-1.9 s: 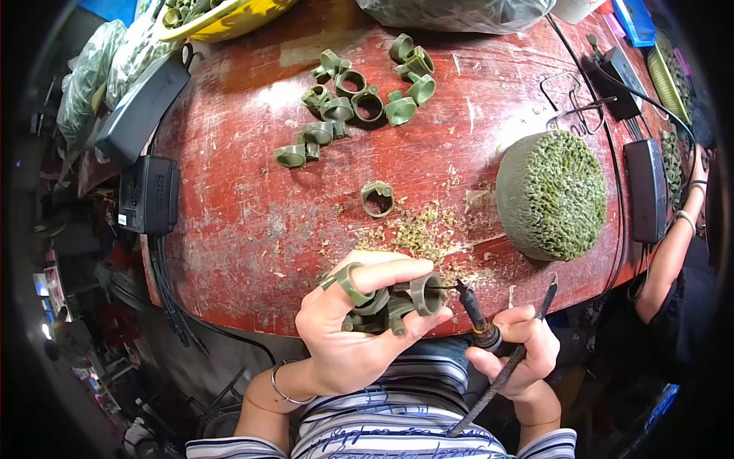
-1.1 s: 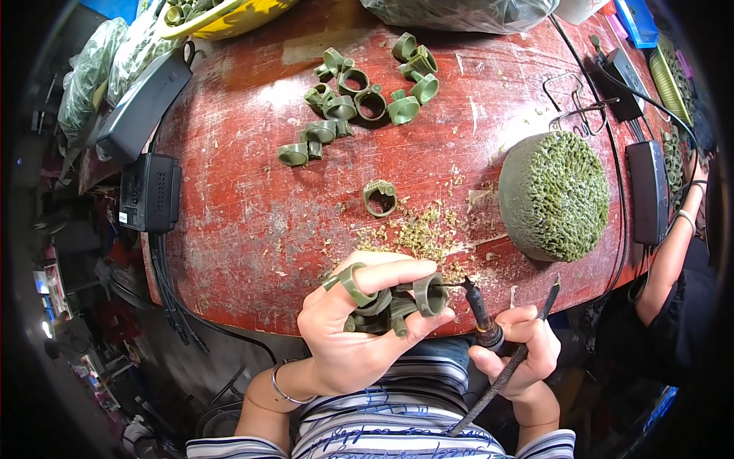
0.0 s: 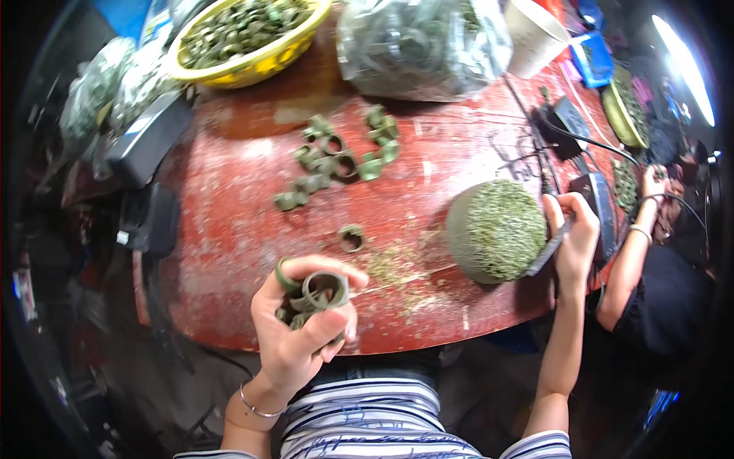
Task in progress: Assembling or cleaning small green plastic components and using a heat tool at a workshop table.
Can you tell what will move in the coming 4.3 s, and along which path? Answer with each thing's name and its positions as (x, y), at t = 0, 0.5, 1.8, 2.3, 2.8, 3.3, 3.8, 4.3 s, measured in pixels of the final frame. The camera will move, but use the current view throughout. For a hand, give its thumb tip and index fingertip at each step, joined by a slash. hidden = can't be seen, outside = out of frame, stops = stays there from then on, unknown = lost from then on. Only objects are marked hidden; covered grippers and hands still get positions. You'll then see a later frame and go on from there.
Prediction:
black soldering iron: (550, 189) (545, 204) stops
flat metal scraping blade: (550, 247) (392, 276) (436, 332) (482, 336) (486, 362) (495, 347) (496, 365) (512, 327)
bunch of green plastic rings: (312, 298) (271, 293) (182, 27) hidden hidden hidden hidden hidden
olive green plastic ring: (351, 238) (357, 233) (397, 271) (398, 289) (384, 317) (387, 320) (390, 335) (398, 331)
left hand: (341, 309)/(337, 268) (313, 296)/(295, 263) (201, 32)/(195, 19) (379, 322)/(383, 293) (381, 342)/(379, 285) (399, 346)/(387, 291) (400, 368)/(388, 308) (404, 360)/(398, 306)
right hand: (548, 200)/(556, 207) (364, 253)/(357, 229) (407, 262)/(399, 252) (437, 258)/(402, 242) (424, 363)/(420, 333) (428, 351)/(430, 325) (441, 373)/(432, 350) (449, 314)/(442, 297)

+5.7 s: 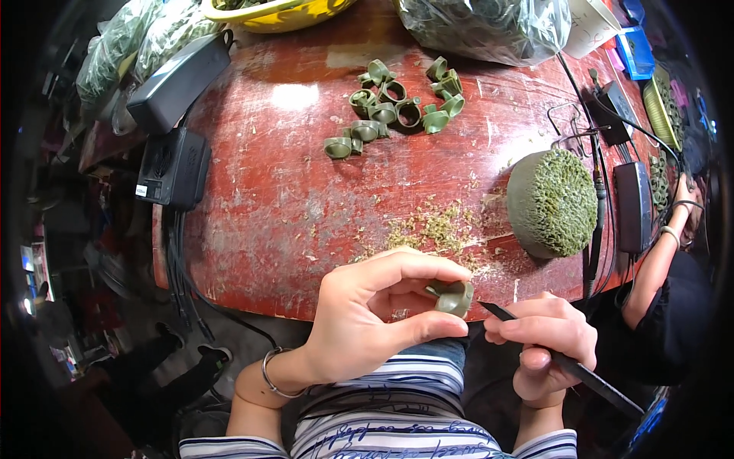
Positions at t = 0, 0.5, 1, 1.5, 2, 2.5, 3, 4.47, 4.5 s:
flat metal scraping blade: (562, 359) (526, 389) (554, 374) (460, 174) (524, 305) (561, 325) (573, 323) (492, 375) (502, 374)
olive green plastic ring: (453, 298) (460, 304) (452, 287) (384, 227) (359, 271) (380, 282) (390, 280) (388, 273) (390, 273)
bright green plastic ring: (452, 106) (452, 106) (452, 106) (456, 109) (430, 261) (443, 272) (455, 272) (449, 261) (451, 261)
left hand: (458, 333)/(456, 271) (455, 325)/(467, 285) (453, 315)/(451, 263) (378, 240)/(382, 208) (419, 283)/(434, 229) (441, 288)/(440, 243) (453, 285)/(454, 248) (457, 273)/(459, 247) (457, 273)/(458, 244)
right hand: (493, 370)/(504, 325) (471, 400)/(476, 350) (481, 351)/(508, 311) (454, 128)/(453, 115) (469, 258)/(482, 191) (495, 329)/(493, 289) (523, 326)/(515, 296) (466, 341)/(466, 324) (469, 344)/(468, 324)

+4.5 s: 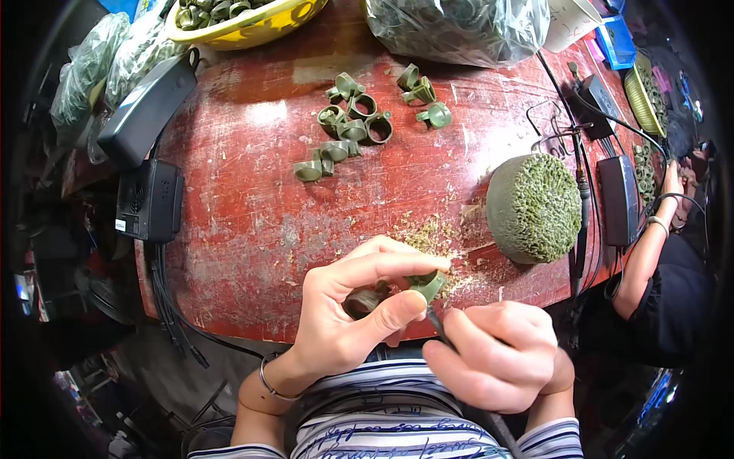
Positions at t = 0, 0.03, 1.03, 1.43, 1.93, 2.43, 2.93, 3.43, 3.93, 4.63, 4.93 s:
flat metal scraping blade: (476, 390) (486, 388) (559, 344) (549, 332) (596, 271) (495, 248) (570, 362) (562, 324) (495, 173) (480, 334) (557, 368)
bright green plastic ring: (425, 285) (428, 285) (446, 298) (438, 296) (399, 259) (362, 290) (376, 333) (406, 347) (349, 314) (343, 312) (363, 344)
bright green plastic ring: (437, 115) (437, 115) (437, 115) (437, 115) (437, 115) (423, 173) (419, 307) (432, 322) (338, 295) (343, 312) (346, 320)
olive green plastic ring: (420, 91) (420, 91) (420, 91) (420, 91) (420, 91) (420, 91) (420, 91) (420, 91) (420, 91) (408, 295) (424, 310)
left hand: (432, 301)/(436, 267) (433, 302)/(435, 264) (445, 327)/(437, 274) (447, 325)/(439, 273) (393, 271)/(417, 230) (406, 270)/(381, 223) (419, 325)/(429, 264) (454, 349)/(443, 279) (390, 294)/(389, 273) (367, 300)/(424, 274) (418, 345)/(422, 278)
right hand: (449, 358)/(446, 345) (452, 360)/(448, 344) (529, 359)/(506, 319) (479, 337)/(470, 308) (521, 224)/(506, 207) (433, 198)/(447, 188) (497, 337)/(495, 287) (538, 325)/(516, 292) (457, 114)/(458, 101) (444, 317)/(427, 289) (487, 356)/(476, 324)

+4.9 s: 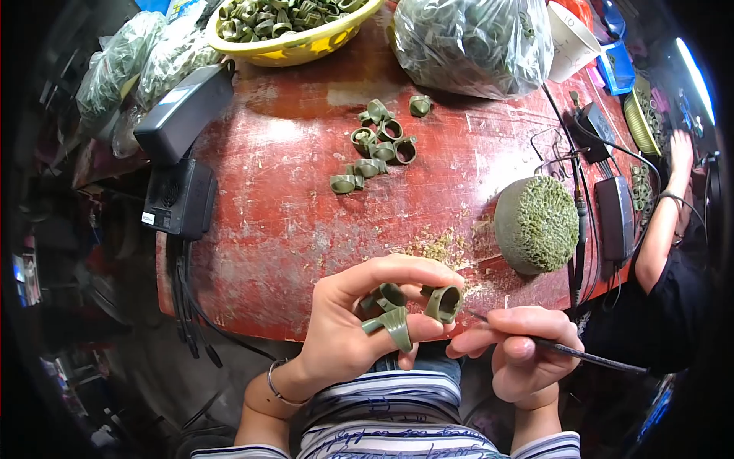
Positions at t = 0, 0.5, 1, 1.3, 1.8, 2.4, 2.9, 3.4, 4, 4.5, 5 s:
flat metal scraping blade: (559, 348) (548, 336) (548, 335) (559, 343) (548, 359) (556, 326) (426, 248) (438, 303) (528, 329) (531, 327) (527, 334)
bright green plastic ring: (395, 327) (402, 334) (410, 332) (422, 329) (430, 322) (436, 327) (316, 301) (336, 313) (370, 328) (388, 330) (381, 329)
bright green plastic ring: (388, 298) (407, 298) (422, 296) (438, 296) (433, 287) (425, 293) hidden hidden hidden hidden hidden
olive green plastic ring: (443, 303) (449, 312) (454, 312) (465, 309) (463, 299) (467, 300) (330, 279) hidden hidden hidden hidden
olive green plastic ring: (342, 184) (342, 184) (342, 184) (342, 184) (342, 184) (342, 184) (342, 184) (381, 285) (416, 302) (425, 302) (420, 296)
left hand: (438, 332)/(442, 275) (447, 332)/(457, 283) (460, 331)/(456, 289) (476, 320)/(470, 288) (480, 318)/(466, 269) (471, 325)/(464, 274) (348, 282)/(352, 264) (374, 305)/(394, 257) (423, 338)/(430, 276) (450, 333)/(428, 278) (431, 331)/(416, 275)
right hand: (497, 340)/(488, 312) (498, 339)/(493, 313) (489, 338)/(494, 317) (489, 332)/(501, 312) (496, 355)/(504, 324) (548, 324)/(502, 308) (375, 205)/(370, 182) (403, 274)/(387, 240) (467, 334)/(461, 300) (476, 329)/(481, 297) (463, 344)/(462, 306)

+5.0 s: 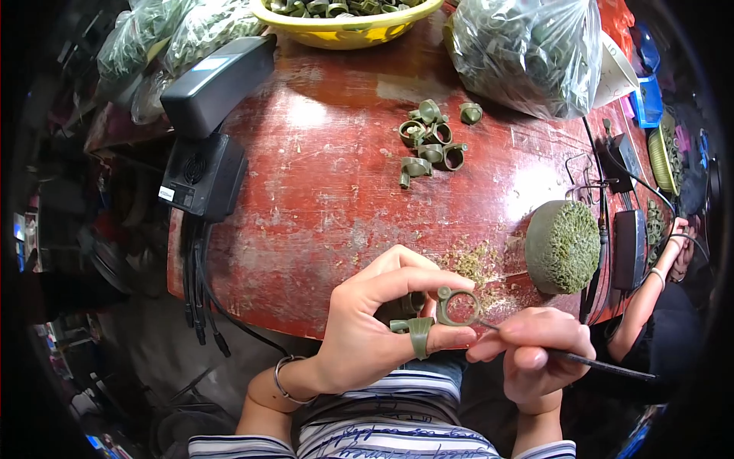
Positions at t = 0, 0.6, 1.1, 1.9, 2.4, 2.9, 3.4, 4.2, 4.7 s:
flat metal scraping blade: (564, 355) (516, 390) (499, 245) (541, 340) (569, 340) (579, 344) (563, 358) (573, 348) (529, 336)
bright green plastic ring: (419, 336) (411, 353) (340, 311) (393, 337) (421, 347) (429, 343) (431, 354) (440, 338) (444, 340)
olive green plastic ring: (459, 306) (455, 326) (381, 266) hidden hidden hidden hidden hidden hidden
olive green plastic ring: (414, 168) (414, 168) (414, 168) (433, 305) (458, 316) (463, 314) (468, 323) (473, 307) (474, 307)
left hand: (467, 343)/(461, 285) (455, 360)/(456, 304) (390, 284)/(408, 271) (445, 341)/(437, 277) (476, 346)/(475, 285) (493, 334)/(474, 288) (497, 347)/(477, 297) (477, 334)/(478, 282) (482, 337)/(477, 278)
right hand: (505, 360)/(510, 323) (454, 380)/(463, 349) (457, 188)/(456, 163) (509, 312)/(517, 261) (505, 340)/(505, 322) (557, 357)/(542, 331) (493, 350)/(507, 328) (513, 342)/(525, 322) (472, 328)/(490, 299)

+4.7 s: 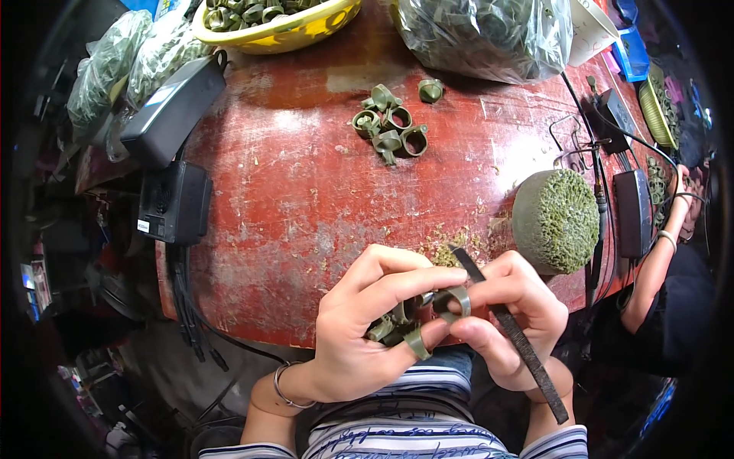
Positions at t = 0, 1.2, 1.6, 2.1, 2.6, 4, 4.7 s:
flat metal scraping blade: (513, 333) (485, 234) (543, 282) (562, 343) (567, 334) (564, 335) (569, 342)
bright green plastic ring: (416, 343) (312, 309) (363, 320) (384, 355) (395, 353) (412, 344) (425, 340)
dark olive plastic ring: (414, 141) (406, 189) (408, 269) (431, 313) (446, 315) (454, 307) (464, 307)
left hand: (460, 337)/(446, 273) (333, 282)/(351, 256) (419, 309)/(398, 281) (451, 342)/(409, 286) (461, 341)/(428, 272) (475, 353)/(439, 266) (474, 343)/(452, 281)
right hand: (448, 327)/(463, 296) (432, 172)/(431, 164) (452, 247)/(434, 217) (484, 350)/(487, 319) (500, 344)/(504, 314) (511, 331)/(506, 308) (508, 359)/(500, 324)

